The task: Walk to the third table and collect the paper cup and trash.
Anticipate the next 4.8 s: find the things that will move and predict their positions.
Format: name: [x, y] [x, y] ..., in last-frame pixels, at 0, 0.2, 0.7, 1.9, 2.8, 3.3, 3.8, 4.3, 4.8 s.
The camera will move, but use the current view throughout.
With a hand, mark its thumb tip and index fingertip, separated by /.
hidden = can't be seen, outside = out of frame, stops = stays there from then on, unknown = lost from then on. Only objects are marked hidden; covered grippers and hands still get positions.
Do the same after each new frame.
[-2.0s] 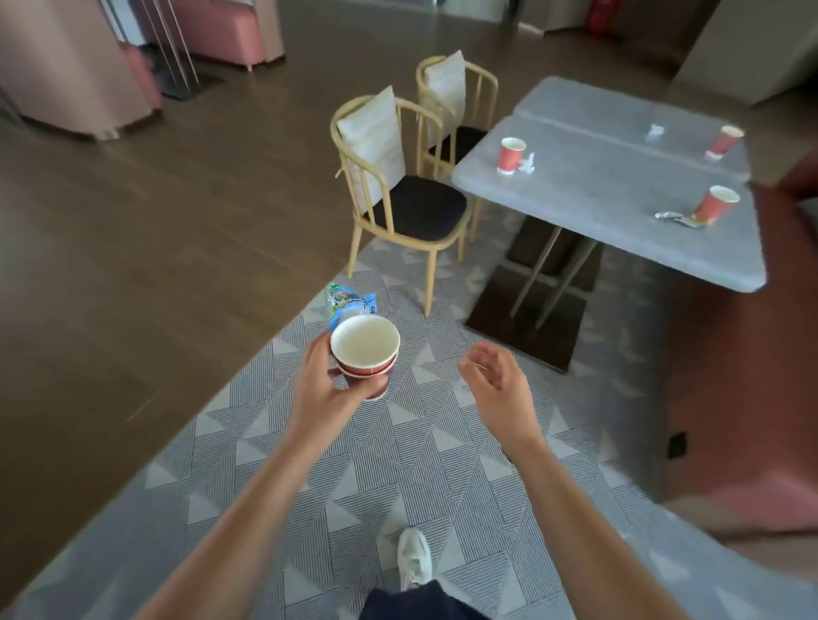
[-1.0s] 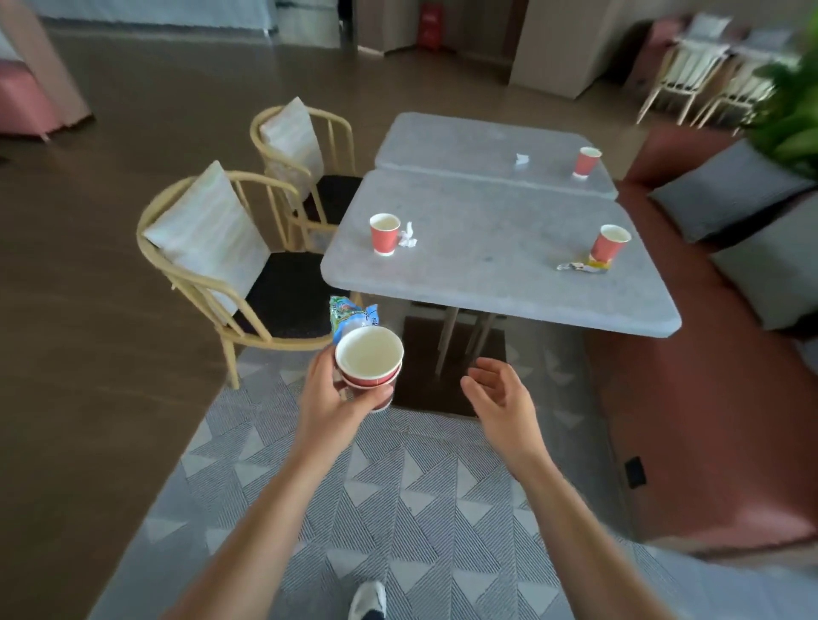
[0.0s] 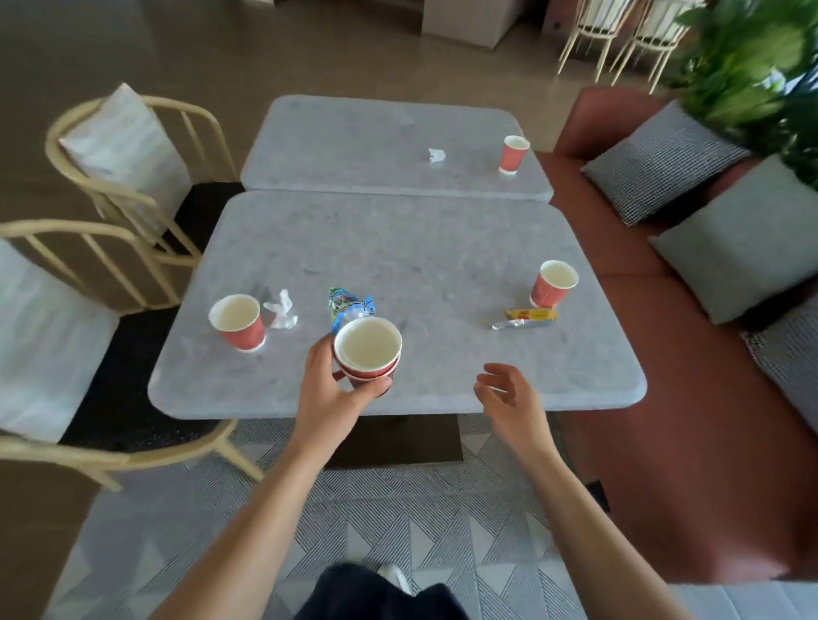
stack of red paper cups: [368, 354] [386, 318] [419, 261] [459, 283] [451, 277] [436, 289] stops
blue snack wrapper: [350, 307] [371, 277] [414, 228] [445, 255] [438, 246] [423, 259] [419, 259] [395, 265] [400, 260]
yellow and silver wrapper: [525, 318] [525, 318] [525, 318] [513, 311] [443, 259] [422, 282] [417, 280] [420, 274] [420, 274]
left hand: [392, 381]/[355, 332] [407, 343]/[377, 302] [430, 285]/[414, 249] [478, 299]/[446, 275] [464, 294]/[445, 265] [454, 304]/[428, 279] [451, 302]/[421, 284] [455, 292]/[394, 276] [460, 287]/[399, 269]
right hand: [478, 384]/[483, 367] [489, 359]/[490, 348] [501, 314]/[502, 307] [525, 311]/[518, 308] [466, 268]/[456, 238] [476, 281]/[473, 255] [490, 286]/[487, 263] [531, 278]/[535, 255] [540, 281]/[551, 257]

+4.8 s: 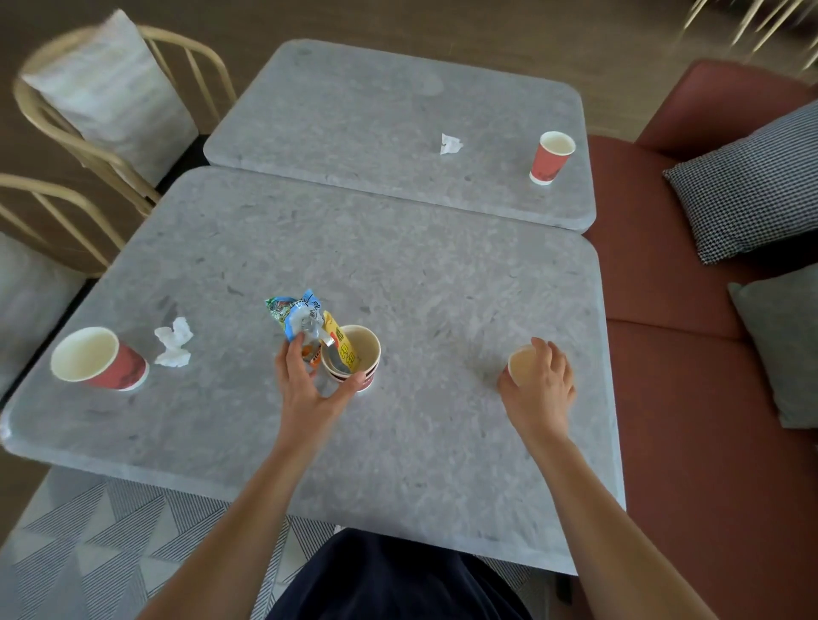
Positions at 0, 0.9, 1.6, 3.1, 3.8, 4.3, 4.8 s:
blue snack wrapper: [299, 322] [203, 340] [46, 379] outside outside outside outside
red paper cup: [527, 367] [308, 322] [31, 444] outside outside outside outside
crumpled white tissue: [173, 343] [173, 343] [173, 343] outside outside outside outside
left hand: [370, 378]/[307, 327] [279, 395]/[209, 344] [104, 459]/[54, 406] [32, 433]/outside [9, 432]/outside outside outside
right hand: [506, 373]/[535, 339] [285, 340]/[324, 253] outside outside outside outside outside

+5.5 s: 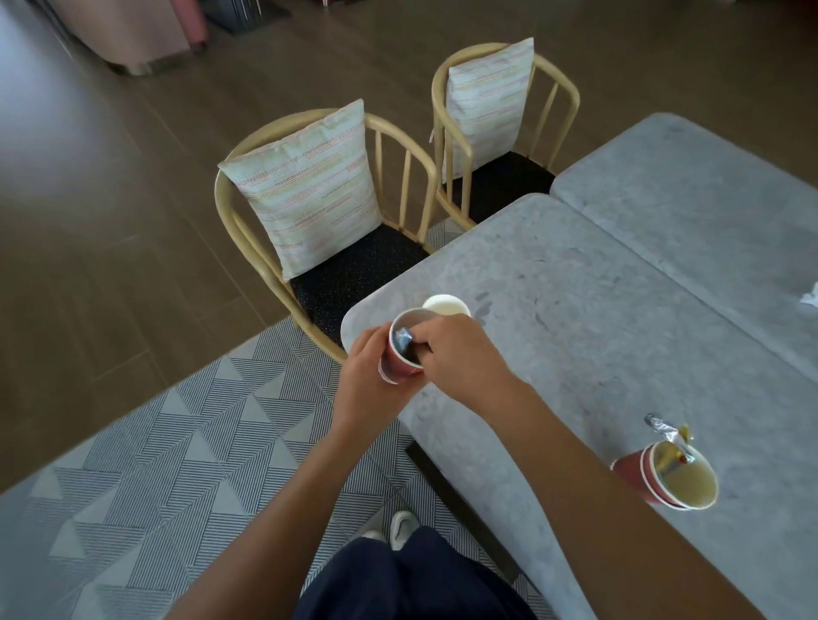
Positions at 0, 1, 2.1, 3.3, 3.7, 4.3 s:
stack of red paper cups: [667, 476] [667, 476] [667, 476] [693, 485] [701, 478] [636, 363]
blue snack wrapper: [405, 341] [421, 303] [444, 314] [580, 378] [589, 384] [514, 311]
yellow and silver wrapper: [674, 445] [674, 445] [674, 445] [681, 460] [680, 462] [610, 358]
red paper cup: [408, 345] [422, 311] [446, 319] [581, 384] [589, 389] [516, 317]
red paper cup: [446, 308] [446, 308] [444, 339] [569, 405] [577, 409] [510, 342]
left hand: [431, 370]/[409, 329] [442, 337]/[415, 300] [470, 354]/[421, 300] [589, 419]/[586, 379] [590, 425]/[589, 381] [530, 350]/[507, 310]
right hand: [417, 338]/[398, 342] [498, 290]/[486, 272] [503, 364]/[497, 345] [636, 482]/[670, 509] [647, 460]/[710, 484] [584, 370]/[636, 362]

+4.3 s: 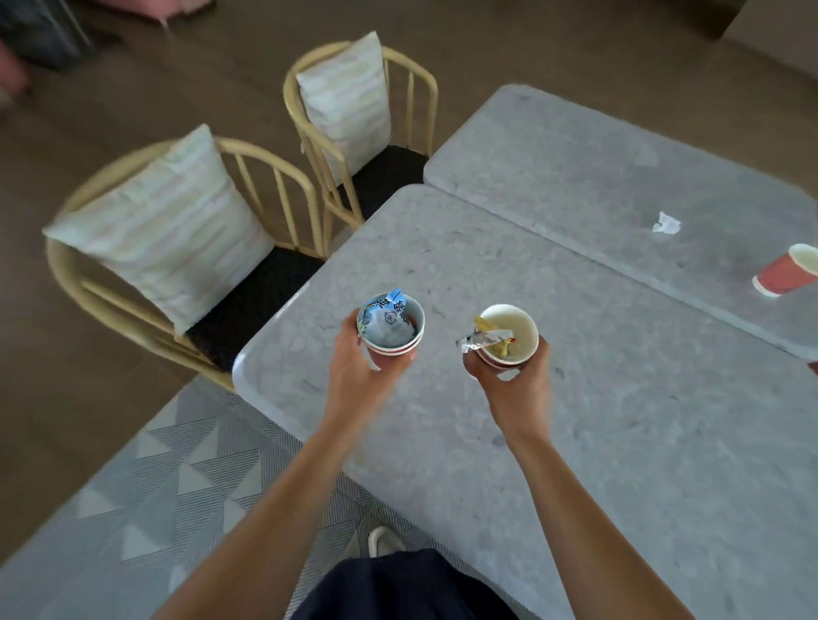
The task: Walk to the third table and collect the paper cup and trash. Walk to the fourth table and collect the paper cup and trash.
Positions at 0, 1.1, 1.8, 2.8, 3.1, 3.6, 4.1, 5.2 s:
stack of red paper cups: [504, 340] outside outside outside outside outside outside outside
blue snack wrapper: [387, 318] outside outside outside outside outside outside outside
yellow and silver wrapper: [488, 339] outside outside outside outside outside outside outside
red paper cup: [391, 323] outside outside outside outside outside outside outside
red paper cup: [389, 352] outside outside outside outside outside outside outside
left hand: [412, 353]/[380, 319] outside outside outside outside outside outside outside
right hand: [470, 356]/[515, 334] outside/[37, 300] outside outside outside outside outside outside

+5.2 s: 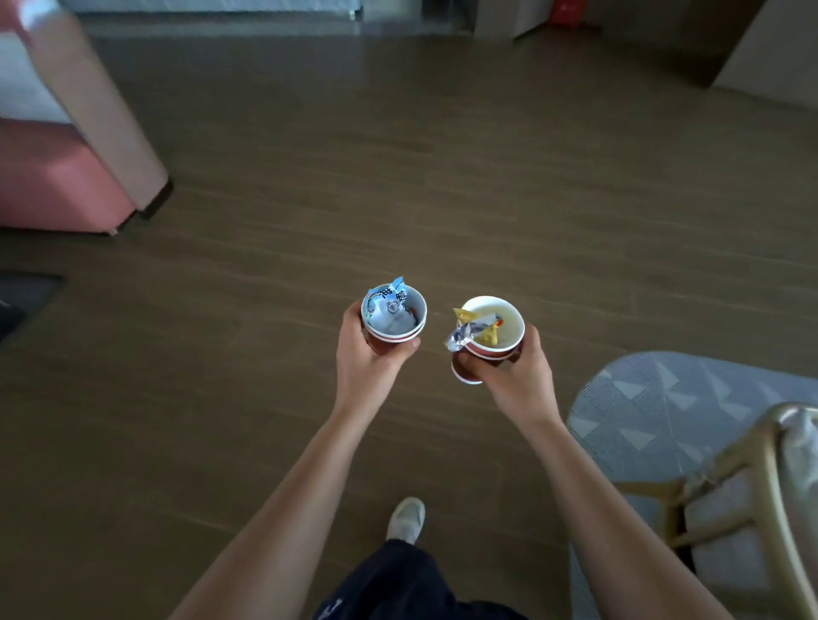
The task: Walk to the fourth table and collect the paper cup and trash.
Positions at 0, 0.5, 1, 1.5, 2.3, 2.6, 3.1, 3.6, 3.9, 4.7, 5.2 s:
stack of red paper cups: [488, 336] [576, 234] [689, 196] [775, 192] outside outside outside outside outside outside outside
blue snack wrapper: [390, 308] [507, 198] [634, 149] [738, 141] outside outside outside outside outside outside outside
yellow and silver wrapper: [474, 329] [566, 227] [679, 188] [769, 184] outside outside outside outside outside outside outside
red paper cup: [394, 313] [508, 202] [636, 154] [739, 144] outside outside outside outside outside outside outside
red paper cup: [391, 341] [498, 226] [620, 177] [719, 162] outside outside outside outside outside outside outside
left hand: [419, 341]/[387, 301] [520, 230]/[504, 196] [641, 181]/[630, 152] [739, 169]/[739, 137] outside outside outside outside outside outside outside
right hand: [462, 355]/[496, 326] [547, 242]/[585, 230] [664, 200]/[700, 192] [746, 195]/[783, 192] outside outside outside outside outside outside outside

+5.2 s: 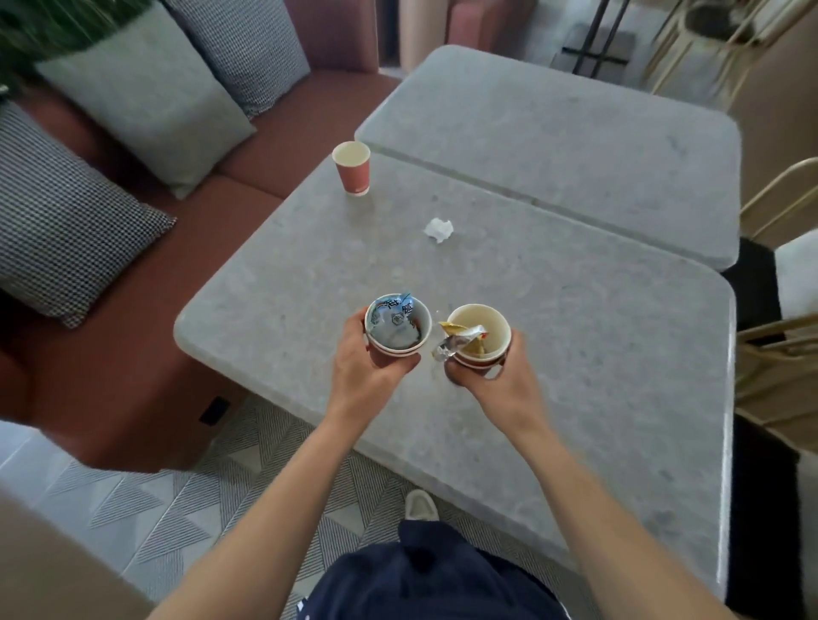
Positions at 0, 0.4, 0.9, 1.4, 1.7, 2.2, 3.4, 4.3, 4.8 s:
stack of red paper cups: [477, 339] [452, 299] [417, 280] [394, 260] [387, 259] stops
blue snack wrapper: [395, 321] [365, 271] [349, 238] [336, 232] [338, 232] [332, 231] stops
yellow and silver wrapper: [461, 339] [438, 300] [407, 280] [384, 262] [375, 263] [374, 263] [383, 259] stops
red paper cup: [397, 325] [368, 274] [351, 241] [338, 235] [340, 235] [335, 232] stops
red paper cup: [395, 353] [366, 299] [342, 260] [329, 254] stops
crumpled white tissue: [438, 230] [438, 230] [438, 230] [438, 230] [438, 230] [438, 230] [438, 230] [437, 223] [411, 196]
left hand: [417, 357]/[382, 313] [388, 302]/[357, 266] [357, 268]/[343, 228] [341, 260]/[329, 225] [345, 258]/[333, 223] [343, 256]/[329, 222] [366, 161]/[367, 155] [369, 176]/[371, 166] [348, 163]/[334, 147]
right hand: [449, 368]/[485, 335] [426, 322]/[460, 296] [384, 290]/[426, 280] [365, 270]/[403, 256] [360, 270]/[395, 253] [358, 268]/[397, 250] [433, 188]/[429, 190] [435, 221]/[434, 221] [409, 192]/[409, 190]

